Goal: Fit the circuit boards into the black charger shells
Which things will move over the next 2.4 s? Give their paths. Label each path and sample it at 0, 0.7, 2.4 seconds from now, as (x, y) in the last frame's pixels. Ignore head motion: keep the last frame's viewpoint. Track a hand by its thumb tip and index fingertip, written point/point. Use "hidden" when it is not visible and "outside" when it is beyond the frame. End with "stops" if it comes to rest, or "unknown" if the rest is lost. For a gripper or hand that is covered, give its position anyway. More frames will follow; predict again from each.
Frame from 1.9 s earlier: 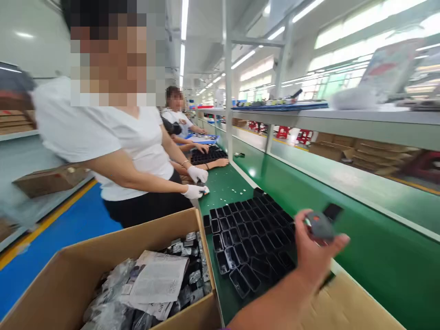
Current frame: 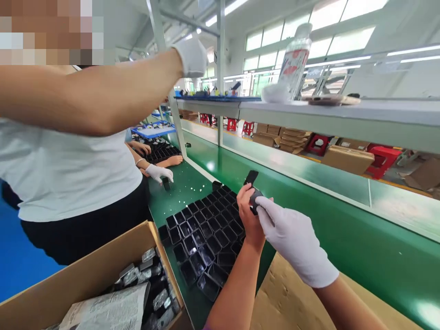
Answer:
black charger shell with fitted board and dangling cap: (255, 200) (283, 204) hidden
left hand: (269, 199)/(252, 190) (288, 212)/(283, 194) unknown
right hand: (264, 207)/(256, 205) (284, 211)/(278, 211) (348, 134)/(338, 127)

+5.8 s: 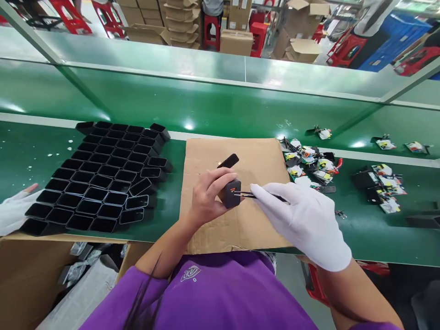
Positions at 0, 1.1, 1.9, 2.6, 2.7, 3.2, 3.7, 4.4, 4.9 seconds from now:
black tweezers: (265, 196) (265, 192) (261, 200) (254, 211) (252, 205) (251, 197) (252, 200) (258, 193) (262, 194)
left hand: (245, 196)/(237, 176) (245, 211)/(239, 177) (242, 196)/(238, 176) (245, 207)/(235, 176) (246, 207)/(235, 174) (245, 200)/(237, 174) (247, 209)/(236, 175) (246, 203)/(241, 172) (248, 213)/(242, 176)
right hand: (269, 193)/(254, 187) (261, 191)/(252, 183) (265, 195)/(263, 202) (251, 202)/(249, 215) (253, 197)/(250, 208) (264, 194)/(266, 206) (251, 193)/(250, 204) (260, 189)/(267, 202) (256, 192)/(256, 205)

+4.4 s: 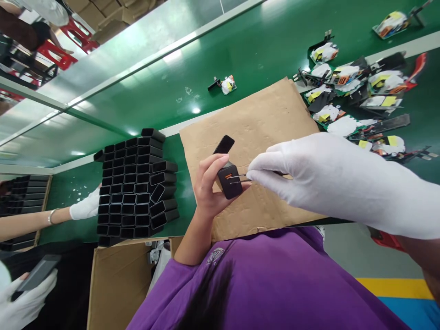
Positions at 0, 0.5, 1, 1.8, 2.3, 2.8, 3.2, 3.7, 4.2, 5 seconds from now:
black charger shell with fitted board and dangling cap: (229, 181) (231, 186) (231, 183) (233, 182) (235, 181) (228, 183) (213, 173) (214, 170) (216, 175) (220, 187)
black tweezers: (261, 175) (266, 176) (265, 175) (268, 172) (269, 172) (269, 186) (271, 174) (277, 175) (277, 209) (284, 206)
left hand: (252, 188)/(228, 157) (256, 201)/(231, 163) (254, 193)/(231, 159) (255, 190)/(233, 155) (254, 187)/(233, 156) (252, 199)/(229, 161) (242, 184)/(211, 154) (240, 179)/(213, 153) (246, 182)/(213, 161) (252, 187)/(215, 176)
right hand: (262, 170)/(276, 183) (256, 177)/(262, 191) (259, 170)/(273, 185) (261, 169)/(273, 184) (261, 170)/(276, 185) (260, 183)/(267, 198) (256, 174)/(262, 183) (261, 174)/(264, 184) (283, 200)/(263, 204) (244, 210)/(244, 200)

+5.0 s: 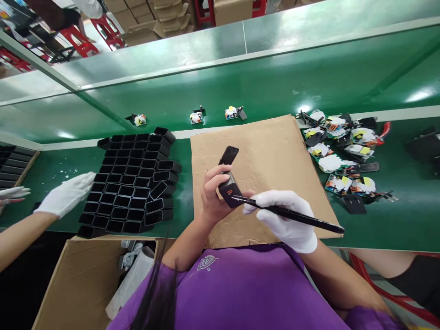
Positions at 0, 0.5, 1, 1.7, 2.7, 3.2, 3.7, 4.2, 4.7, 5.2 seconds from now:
black charger shell with fitted board and dangling cap: (230, 191) (236, 191) (237, 191) (239, 192) (229, 186) (231, 176) (225, 171) (220, 211) (261, 264) (264, 238)
black tweezers: (287, 213) (293, 203) (301, 195) (302, 192) (295, 170) (306, 187) (320, 187) (291, 215) (324, 253) hidden
left hand: (257, 196)/(230, 179) (255, 195)/(235, 175) (259, 199)/(238, 173) (260, 197)/(243, 174) (255, 201)/(232, 168) (250, 183)/(234, 165) (235, 183)/(229, 161) (226, 234)/(226, 202) (267, 304)/(284, 256) (273, 269)/(270, 223)
right hand: (254, 211)/(251, 205) (255, 198)/(251, 192) (255, 188)/(255, 188) (253, 189)/(248, 188) (280, 165)/(269, 168) (287, 176)/(278, 180) (313, 174)/(304, 184) (268, 204)/(266, 209) (287, 231)/(274, 227) (278, 273)/(256, 227)

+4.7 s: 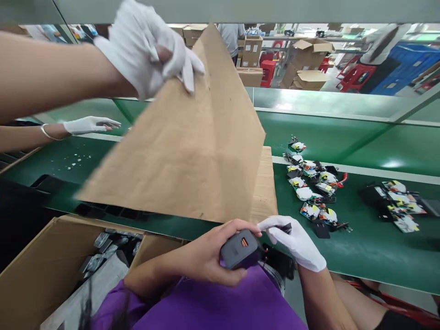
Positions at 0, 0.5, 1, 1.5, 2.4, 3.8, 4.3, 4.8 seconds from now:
black charger shell with fitted board and dangling cap: (241, 249) (247, 235) (249, 215) (272, 176) (162, 127) stops
black tweezers: (283, 228) hidden hidden hidden (242, 131) (253, 170) stops
green and white circuit board with black cap: (297, 146) (297, 146) (297, 146) (297, 146) hidden (223, 134) (229, 156) (238, 188)
left hand: (242, 276)/(259, 235) (250, 255)/(253, 222) (241, 226)/(247, 196) (245, 194)/(248, 196) (242, 193)/(235, 192) (237, 181)/(232, 184) (231, 177)/(237, 167) (190, 175)/(183, 168)
right hand: (264, 227)/(255, 229) (254, 258)/(242, 229) (252, 216)/(251, 211) (273, 167)/(274, 170) (238, 134)/(240, 138) (223, 132)/(228, 137) unknown

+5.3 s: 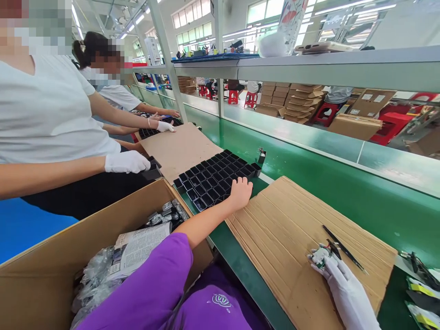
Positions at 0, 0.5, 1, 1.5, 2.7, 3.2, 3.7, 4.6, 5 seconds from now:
green and white circuit board with black cap: (320, 257) (327, 260) (356, 248) (346, 249) (361, 258) (361, 265) (348, 267) (342, 258) (339, 258)
black charger shell: hidden (286, 206) (305, 215) (304, 220) (311, 244) (320, 259) (315, 259) (316, 251) (315, 251)
left hand: (246, 192)/(248, 187) (285, 210)/(279, 200) (312, 212)/(300, 206) (312, 219)/(298, 209) (324, 259)/(323, 238) (327, 267)/(326, 260) (320, 259)/(326, 259) (318, 274)/(336, 247) (316, 273)/(338, 247)
right hand: (321, 252)/(317, 252) (327, 253)/(324, 251) (369, 250)/(358, 242) (360, 251)/(346, 238) (377, 266)/(362, 246) (375, 277)/(357, 246) (337, 285)/(348, 254) (322, 266)/(346, 248) (319, 266)/(341, 248)

